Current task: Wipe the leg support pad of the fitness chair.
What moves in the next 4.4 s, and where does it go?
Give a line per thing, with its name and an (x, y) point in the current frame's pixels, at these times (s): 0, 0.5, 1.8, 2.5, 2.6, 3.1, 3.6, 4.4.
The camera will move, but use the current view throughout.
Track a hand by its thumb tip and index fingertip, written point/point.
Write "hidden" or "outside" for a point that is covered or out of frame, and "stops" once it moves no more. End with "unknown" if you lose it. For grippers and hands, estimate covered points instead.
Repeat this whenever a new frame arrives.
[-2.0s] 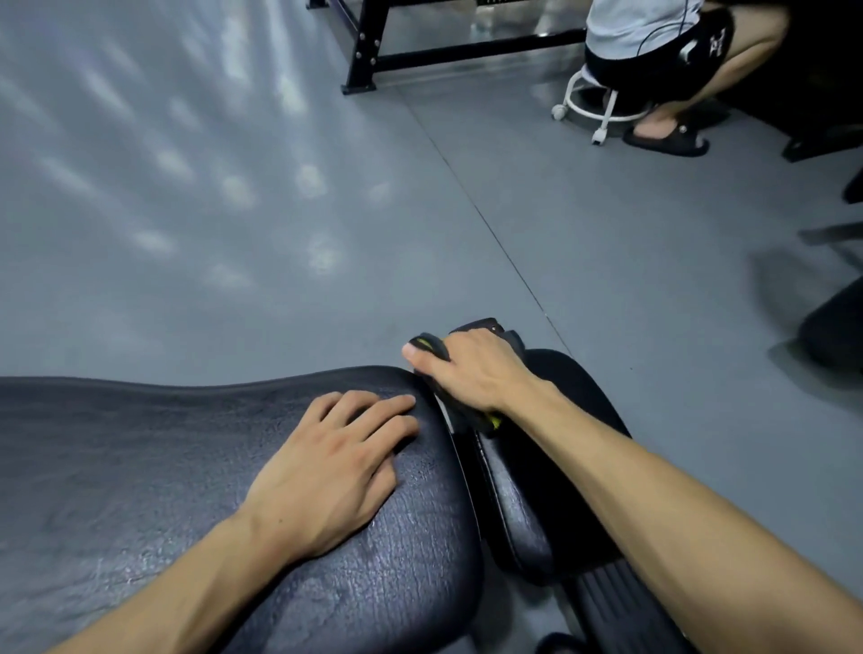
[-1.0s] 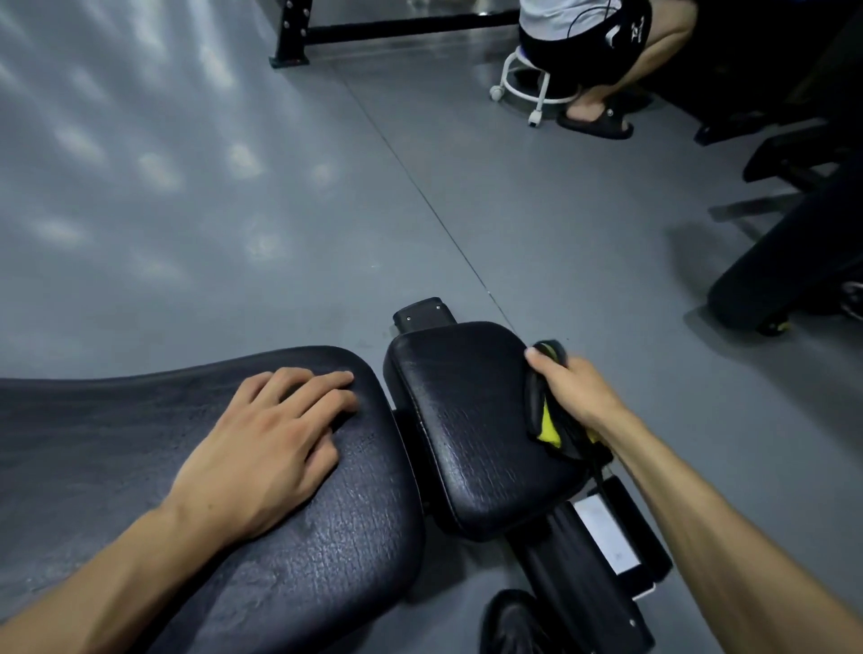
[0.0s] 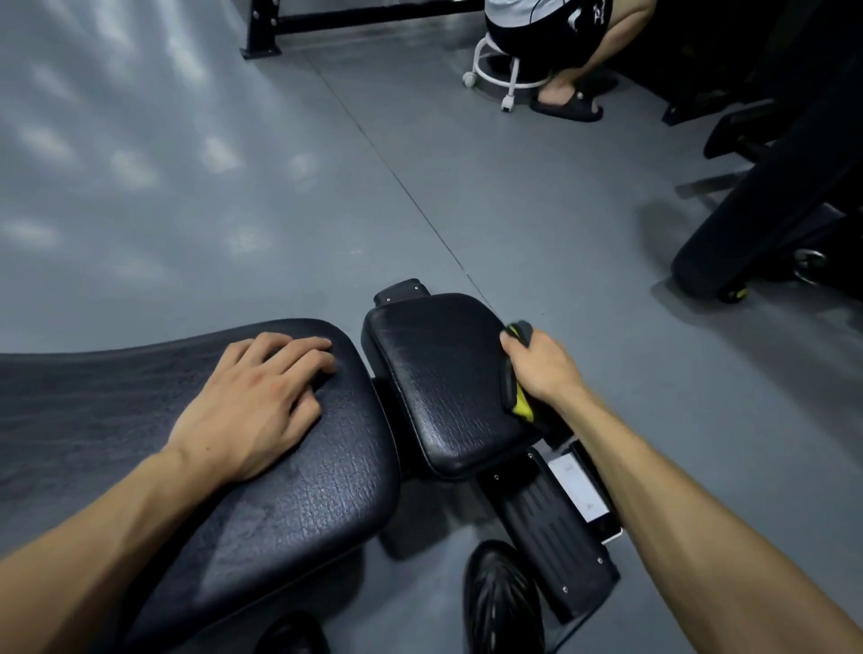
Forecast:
dark grey and yellow cloth: (520, 376) (517, 452) (485, 443) (467, 432) (467, 437) (434, 452) (393, 363) (422, 433)
right hand: (506, 334)/(519, 351) (536, 406)/(558, 407) (434, 517)/(434, 413) (404, 496)/(407, 399) (419, 488)/(424, 391) (399, 450)/(388, 396) (361, 339)/(344, 303) (393, 416)/(375, 381)

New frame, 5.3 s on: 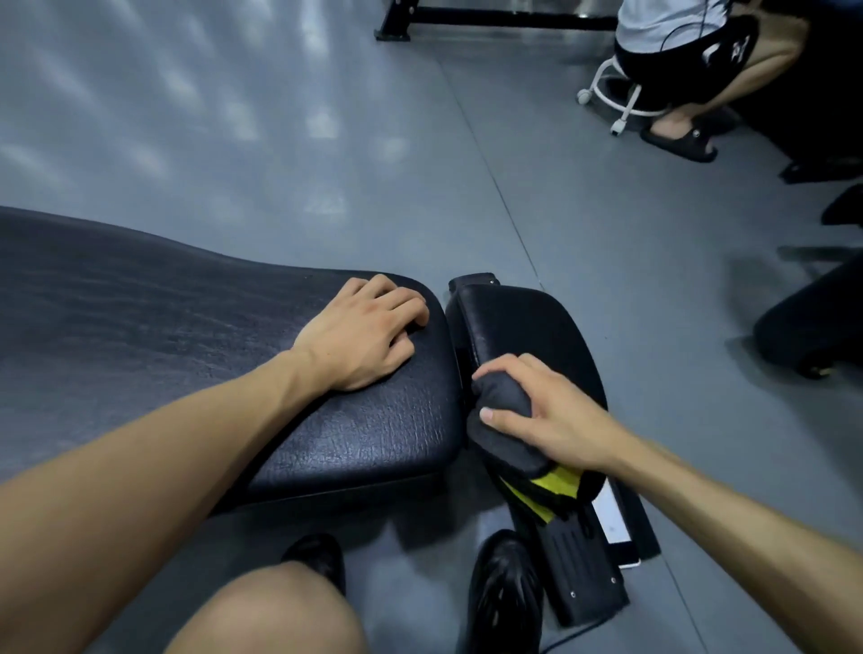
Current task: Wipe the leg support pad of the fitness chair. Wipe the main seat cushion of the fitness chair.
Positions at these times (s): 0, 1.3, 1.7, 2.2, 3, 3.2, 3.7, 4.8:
dark grey and yellow cloth: (519, 442) (423, 319) (463, 433) (449, 487) (513, 455) (446, 518) (400, 533) (412, 480)
left hand: (405, 334)/(416, 323) (387, 320)/(393, 314) (378, 358)/(396, 333) (309, 412)/(330, 367) (310, 412)/(328, 371) (308, 414)/(329, 371) (311, 413)/(329, 374) (308, 406)/(329, 366)
right hand: (482, 414)/(476, 381) (417, 299)/(439, 300) (456, 445)/(480, 400) (462, 462)/(450, 472) (516, 448)/(512, 451) (461, 506)/(452, 510) (412, 521)/(401, 517) (392, 573)/(398, 467)

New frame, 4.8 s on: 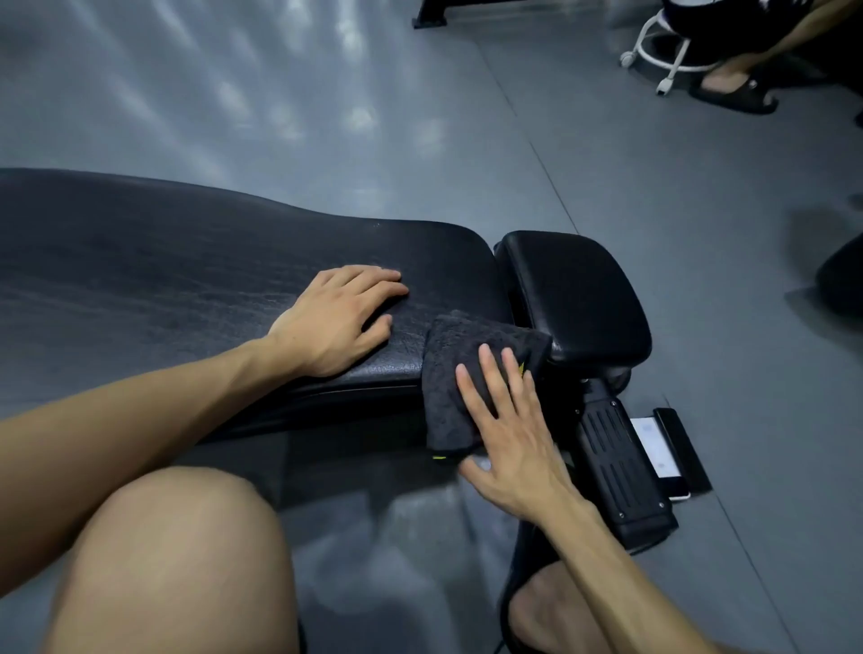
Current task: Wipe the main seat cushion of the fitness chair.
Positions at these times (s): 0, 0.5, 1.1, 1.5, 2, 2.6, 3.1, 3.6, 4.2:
dark grey and yellow cloth: (475, 378) (457, 369) (439, 373) (383, 365) (452, 361) (384, 375) (168, 409) (161, 414) (226, 401)
left hand: (388, 318)/(402, 290) (387, 315)/(400, 287) (384, 309)/(403, 287) (347, 300)/(385, 280) (133, 351)/(184, 323) (86, 339)/(165, 323) outside/(64, 310) outside/(45, 321) outside
right hand: (460, 454)/(464, 364) (457, 415)/(461, 327) (445, 396)/(438, 329) (364, 407)/(368, 332) (452, 407)/(448, 327) (403, 410)/(362, 336) (184, 415)/(118, 384) (207, 441)/(105, 387) (242, 438)/(200, 366)

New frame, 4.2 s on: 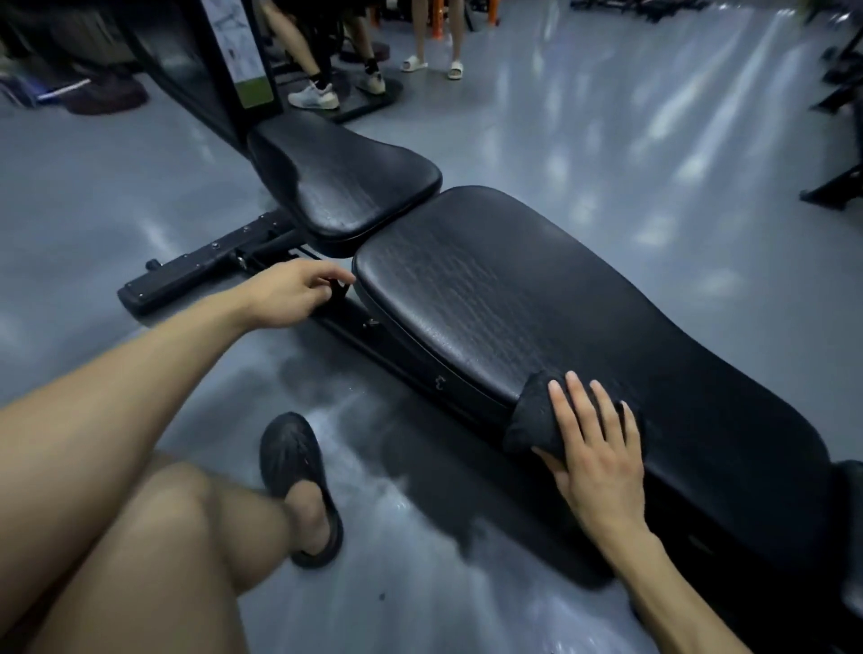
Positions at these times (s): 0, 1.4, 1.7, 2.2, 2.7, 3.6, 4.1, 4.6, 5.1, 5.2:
dark grey and yellow cloth: (560, 415) (416, 322) (383, 283) (365, 260) (371, 264) (386, 237) (404, 232) (463, 198) (432, 204) (422, 210)
left hand: (320, 292)/(350, 283) (332, 207)/(356, 247) (328, 193)/(352, 233) (347, 158)/(359, 189) (345, 164)/(355, 198) (347, 152)/(347, 183) (354, 145)/(354, 175) (349, 146)/(340, 171) (330, 148)/(323, 173) (324, 146)/(318, 170)
right hand: (545, 444)/(565, 384) (396, 352)/(422, 284) (348, 301)/(380, 240) (335, 276)/(382, 220) (331, 278)/(387, 228) (377, 217)/(393, 191) (394, 205)/(414, 185) (451, 178)/(474, 159) (427, 189)/(441, 175) (415, 196)/(430, 182)

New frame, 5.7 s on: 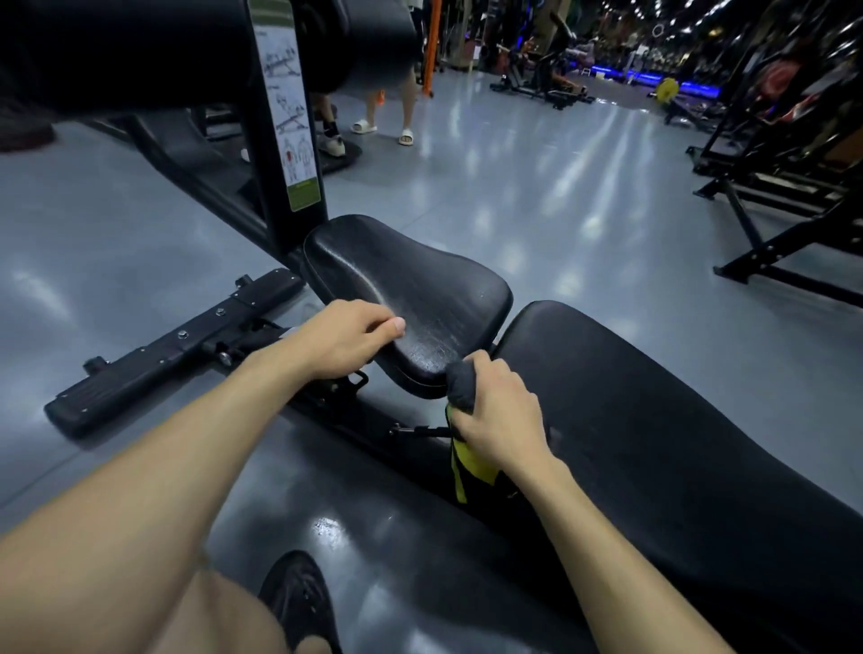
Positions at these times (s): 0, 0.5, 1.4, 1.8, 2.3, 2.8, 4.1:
dark grey and yellow cloth: (472, 423) (435, 404) (474, 318) (420, 385) (418, 386) (342, 310) (313, 238)
left hand: (401, 321)/(386, 342) (355, 312)/(361, 324) (392, 287)/(395, 306) (354, 295)/(364, 307) (307, 288)/(317, 303) (299, 284)/(308, 293) (271, 257)/(286, 236)
right hand: (453, 408)/(464, 372) (402, 398)/(401, 346) (476, 279)/(496, 280) (393, 387)/(423, 331) (391, 407)/(414, 328) (307, 300)/(324, 246) (296, 218)/(338, 177)

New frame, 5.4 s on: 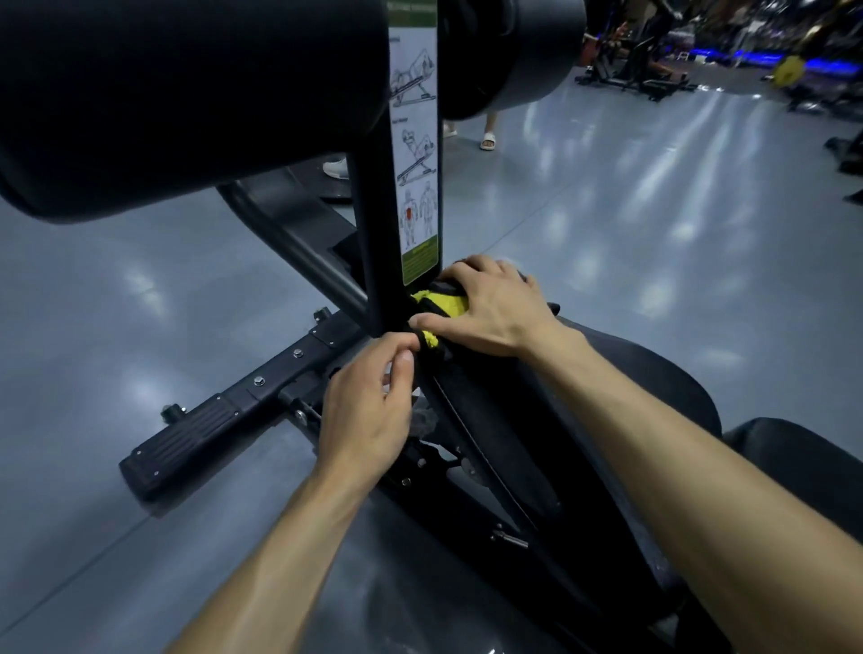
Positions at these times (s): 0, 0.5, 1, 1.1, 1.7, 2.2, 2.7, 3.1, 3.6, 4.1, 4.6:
dark grey and yellow cloth: (449, 305) (484, 284) (552, 318) (492, 286) (675, 363) (699, 382) outside outside (841, 542) (784, 421) outside
left hand: (404, 349)/(423, 343) (439, 345)/(455, 320) (485, 353)/(493, 332) (474, 351)/(483, 340) (589, 398)/(595, 394) (581, 390)/(600, 388) (760, 497)/(767, 492) (814, 571)/(803, 549) (738, 451)/(732, 442) (748, 440)/(734, 422) (785, 470)/(762, 436)
right hand: (412, 318)/(442, 282) (474, 281)/(493, 302) (541, 308)/(556, 320) (488, 285)/(506, 295) (679, 359)/(690, 392) (704, 391)/(731, 404) outside outside (832, 551)/(811, 467) (783, 424)/(790, 438) outside

